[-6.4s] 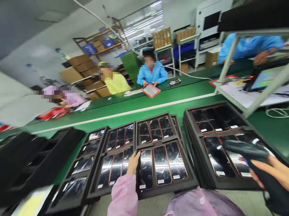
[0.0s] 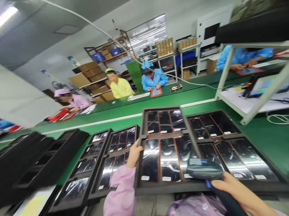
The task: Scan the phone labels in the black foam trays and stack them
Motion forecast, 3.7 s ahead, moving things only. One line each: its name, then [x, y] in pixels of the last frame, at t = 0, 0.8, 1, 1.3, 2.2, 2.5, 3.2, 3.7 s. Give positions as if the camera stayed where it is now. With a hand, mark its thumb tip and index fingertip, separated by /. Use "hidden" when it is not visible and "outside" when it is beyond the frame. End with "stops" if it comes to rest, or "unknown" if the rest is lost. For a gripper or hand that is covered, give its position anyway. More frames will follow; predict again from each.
black handheld barcode scanner: [214, 181] [218, 146] [221, 145] [233, 140] [251, 139] [258, 148] outside [285, 215]
black foam tray of phones: [166, 138] [158, 144] stops
left hand: [143, 148]/[146, 139] [203, 150]/[202, 143] [202, 150]/[200, 143] [201, 149]/[201, 143] [201, 149]/[199, 142] [200, 148]/[198, 142] [201, 149]/[196, 141] [202, 150]/[200, 142]
right hand: [212, 180]/[205, 175] [208, 141]/[211, 141] [211, 140]/[213, 138] [222, 137]/[226, 137] [237, 135]/[242, 136] [246, 146]/[246, 141] [276, 198]/[275, 191] [269, 204]/[264, 194]

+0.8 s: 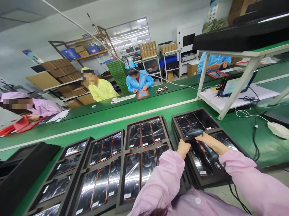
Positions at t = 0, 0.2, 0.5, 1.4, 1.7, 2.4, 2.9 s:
black handheld barcode scanner: [202, 141] [205, 139] [213, 134] [226, 131] [232, 138] [263, 186] [254, 189]
right hand: [194, 138]/[196, 137] [196, 136]/[198, 134] [204, 133]/[208, 132] [216, 129]/[220, 129] [223, 138]/[223, 133] [247, 177]/[246, 172] [243, 184]/[239, 176]

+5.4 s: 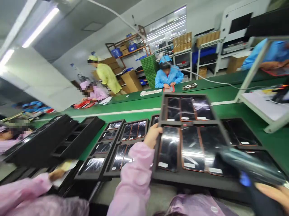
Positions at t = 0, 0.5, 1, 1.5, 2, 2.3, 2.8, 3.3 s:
black handheld barcode scanner: hidden [240, 158] [233, 154] [252, 153] [268, 152] [270, 151] outside outside
black foam tray of phones: [191, 125] [167, 136] stops
left hand: [163, 133]/[166, 126] [161, 143]/[162, 134] [196, 170]/[195, 156] [193, 168]/[195, 157] [191, 166]/[195, 157] [191, 166]/[195, 157] [189, 164]/[194, 157] [190, 164]/[193, 158]

